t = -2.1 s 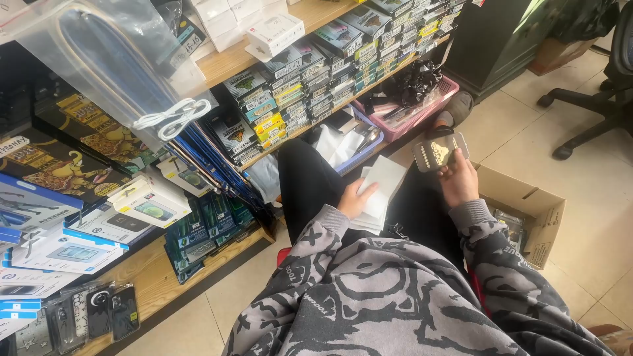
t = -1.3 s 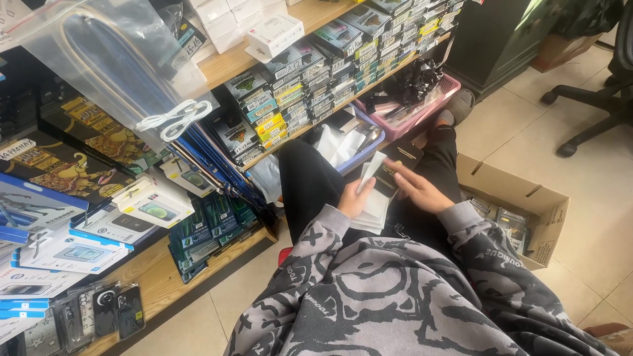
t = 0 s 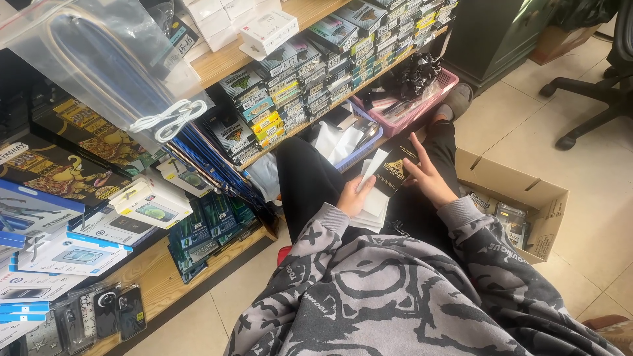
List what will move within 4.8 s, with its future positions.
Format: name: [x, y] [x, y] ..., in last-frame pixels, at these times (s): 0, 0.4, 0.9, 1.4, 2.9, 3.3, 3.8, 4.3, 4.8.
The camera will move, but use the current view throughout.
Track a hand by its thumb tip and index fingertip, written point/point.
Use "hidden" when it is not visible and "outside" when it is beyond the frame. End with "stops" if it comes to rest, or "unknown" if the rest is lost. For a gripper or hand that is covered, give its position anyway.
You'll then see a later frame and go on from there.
black screen protector with gold logo: [398, 167] [385, 158] [392, 165] [384, 157] [398, 166] [400, 167] [390, 162] stops
white paper sleeve: [373, 169] [361, 164] [368, 167] [361, 163] [374, 169] [374, 169] [367, 165] stops
left hand: [377, 174]/[375, 190] [365, 169]/[370, 184] [372, 173]/[373, 189] [364, 170]/[368, 184] [377, 173]/[376, 191] [376, 172]/[375, 190] [370, 172]/[372, 187] stops
right hand: [405, 160]/[411, 134] [379, 189]/[368, 180] [407, 160]/[407, 138] [382, 192]/[370, 184] [391, 175]/[388, 148] [390, 177]/[383, 160] [383, 186]/[372, 172] [401, 165]/[396, 146] [382, 190]/[370, 174]

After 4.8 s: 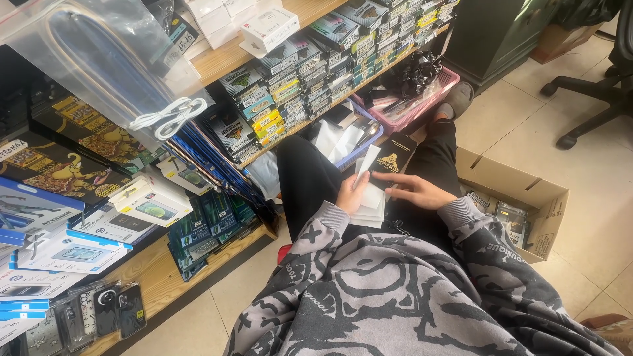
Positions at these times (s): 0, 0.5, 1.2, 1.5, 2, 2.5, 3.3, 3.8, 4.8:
black screen protector with gold logo: [390, 161] [388, 157] [394, 164] [396, 166] [396, 165] [394, 166] [394, 169] [407, 151] [404, 156]
white paper sleeve: [367, 164] [364, 163] [370, 166] [372, 166] [373, 167] [370, 167] [373, 193] [381, 196] [379, 199]
stack of white paper sleeves: [370, 207] [370, 206] [371, 207] [371, 208] [371, 209] [371, 207] [367, 222] [363, 215] [363, 215]
left hand: [369, 171]/[372, 185] [368, 170]/[371, 184] [372, 172]/[374, 187] [375, 171]/[375, 188] [374, 173]/[375, 188] [374, 173]/[375, 189] [374, 176]/[378, 179] [382, 181]/[383, 183] [382, 182]/[384, 185]
right hand: [382, 189]/[371, 173] [394, 173]/[385, 163] [383, 186]/[372, 172] [399, 165]/[400, 141] [381, 191]/[372, 166] [402, 162]/[422, 133] [397, 168]/[395, 165] [411, 154]/[411, 149] [408, 155]/[412, 160]

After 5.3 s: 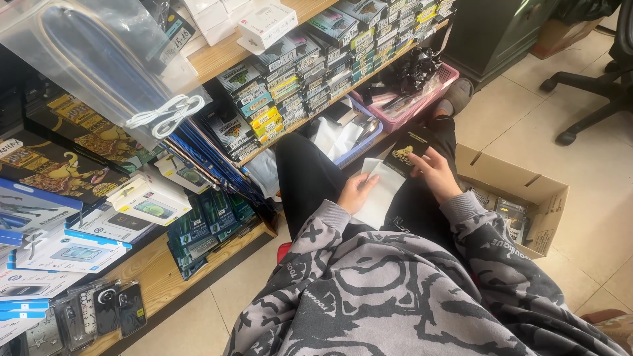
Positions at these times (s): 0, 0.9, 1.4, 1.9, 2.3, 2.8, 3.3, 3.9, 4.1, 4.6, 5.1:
black screen protector with gold logo: [405, 154] [394, 162] hidden hidden hidden hidden hidden hidden hidden hidden hidden
white paper sleeve: [380, 195] [380, 195] [377, 193] [479, 159] [489, 192] [499, 227] [500, 228] hidden hidden hidden hidden
stack of white paper sleeves: [362, 213] [362, 212] [366, 204] [372, 194] [371, 193] [372, 192] [372, 193] [373, 194] [372, 196] [366, 213] [367, 213]
white paper sleeve: hidden hidden hidden hidden hidden hidden hidden [375, 187] [375, 188] [386, 178] [385, 187]
left hand: [381, 178]/[383, 180] [385, 177]/[377, 177] [379, 174]/[378, 174] [367, 173]/[378, 178] [365, 174]/[379, 176] [366, 174]/[378, 177] [367, 175]/[378, 177] [369, 184]/[379, 176] [374, 185]/[379, 176] [378, 176]/[368, 160] [385, 184]/[383, 186]
right hand: [409, 152]/[415, 159] [402, 166]/[410, 138] [393, 177]/[389, 164] [500, 171]/[502, 163] [477, 218]/[480, 215] [465, 217]/[470, 217] [461, 218]/[465, 218] [421, 145]/[416, 140] [391, 171]/[394, 161] [401, 164]/[402, 153] [401, 161]/[397, 167]

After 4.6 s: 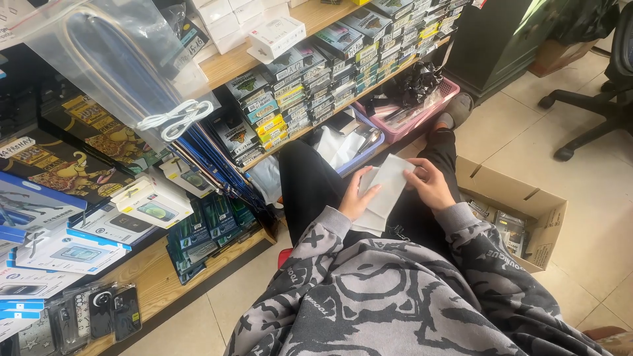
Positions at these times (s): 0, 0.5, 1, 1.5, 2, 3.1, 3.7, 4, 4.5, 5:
white paper sleeve: [389, 185] [387, 194] [388, 193] [382, 191] [376, 179] [372, 179] [375, 178] [368, 175] [372, 176] [365, 174]
black screen protector with gold logo: hidden hidden [409, 162] [426, 158] [401, 173] [398, 169] [401, 172] [394, 167] [397, 169] [390, 164]
left hand: [381, 183]/[371, 167] [387, 190]/[386, 193] [386, 188]/[383, 197] [382, 183]/[381, 194] [382, 185]/[382, 197] [380, 181]/[379, 195] [381, 183]/[381, 195] [375, 179]/[377, 191] [378, 181]/[380, 194] [371, 179]/[374, 192]
right hand: [404, 171]/[405, 161] [403, 169]/[399, 175] [412, 162]/[412, 173] [445, 150]/[442, 156] [416, 163]/[415, 145] [386, 182]/[378, 166] [409, 165]/[415, 140] [384, 185]/[373, 173] [405, 167]/[402, 150] [386, 186]/[375, 174]

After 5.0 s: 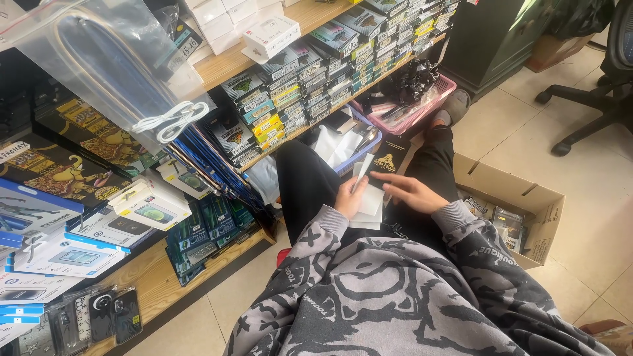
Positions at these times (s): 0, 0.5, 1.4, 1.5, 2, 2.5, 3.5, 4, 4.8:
white paper sleeve: [362, 172] [360, 170] [368, 173] [368, 174] [372, 175] [368, 173] [369, 177] [376, 202] [378, 203]
black screen protector with gold logo: [387, 161] [385, 159] [393, 166] [393, 166] [396, 170] [393, 166] [391, 177] [412, 157] [407, 160]
left hand: [368, 177]/[371, 190] [366, 175]/[369, 186] [373, 178]/[374, 191] [373, 178]/[374, 191] [376, 179]/[377, 193] [373, 178]/[374, 192] [374, 180]/[378, 183] stops
right hand: [382, 184]/[372, 172] [382, 191]/[369, 185] [380, 183]/[369, 175] [380, 185]/[369, 175] [407, 160]/[412, 138] [389, 176]/[380, 166] [389, 174]/[392, 171] [417, 152]/[419, 148] [411, 156]/[413, 151]

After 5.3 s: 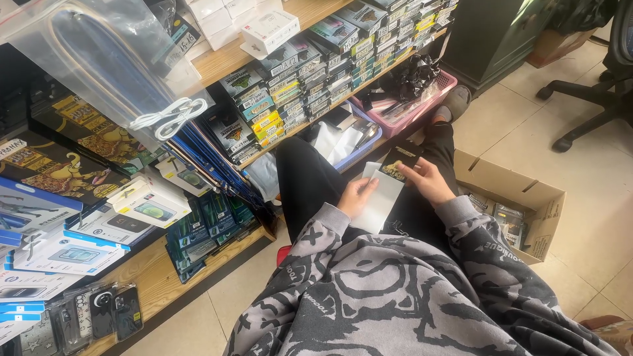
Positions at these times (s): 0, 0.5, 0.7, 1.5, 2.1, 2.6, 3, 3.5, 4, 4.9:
stack of white paper sleeves: [363, 214] [363, 217] [364, 217] [366, 215] [372, 197] [373, 196] [371, 196] [372, 196] [371, 197] [365, 216]
white paper sleeve: [378, 201] [382, 195] [381, 195] [387, 182] [467, 155] [484, 202] [495, 231] [496, 232] hidden hidden
white paper sleeve: hidden hidden hidden hidden [373, 193] [374, 192] [372, 192] [373, 192] [372, 193] [387, 183]
left hand: [381, 178]/[383, 185] [380, 182]/[382, 186] [380, 183]/[382, 188] [381, 180]/[377, 183] [370, 180]/[381, 181] [371, 179]/[381, 181] [368, 179]/[379, 180] [369, 180]/[379, 181] [368, 184]/[378, 181] [377, 184]/[368, 168]
right hand: [396, 163]/[404, 171] [404, 163]/[425, 133] [402, 165]/[417, 138] [396, 170]/[397, 155] [490, 161]/[499, 152] [468, 212]/[473, 211] [463, 217]/[466, 218] [463, 217]/[465, 219] [466, 201]/[471, 202] [402, 164]/[405, 154]

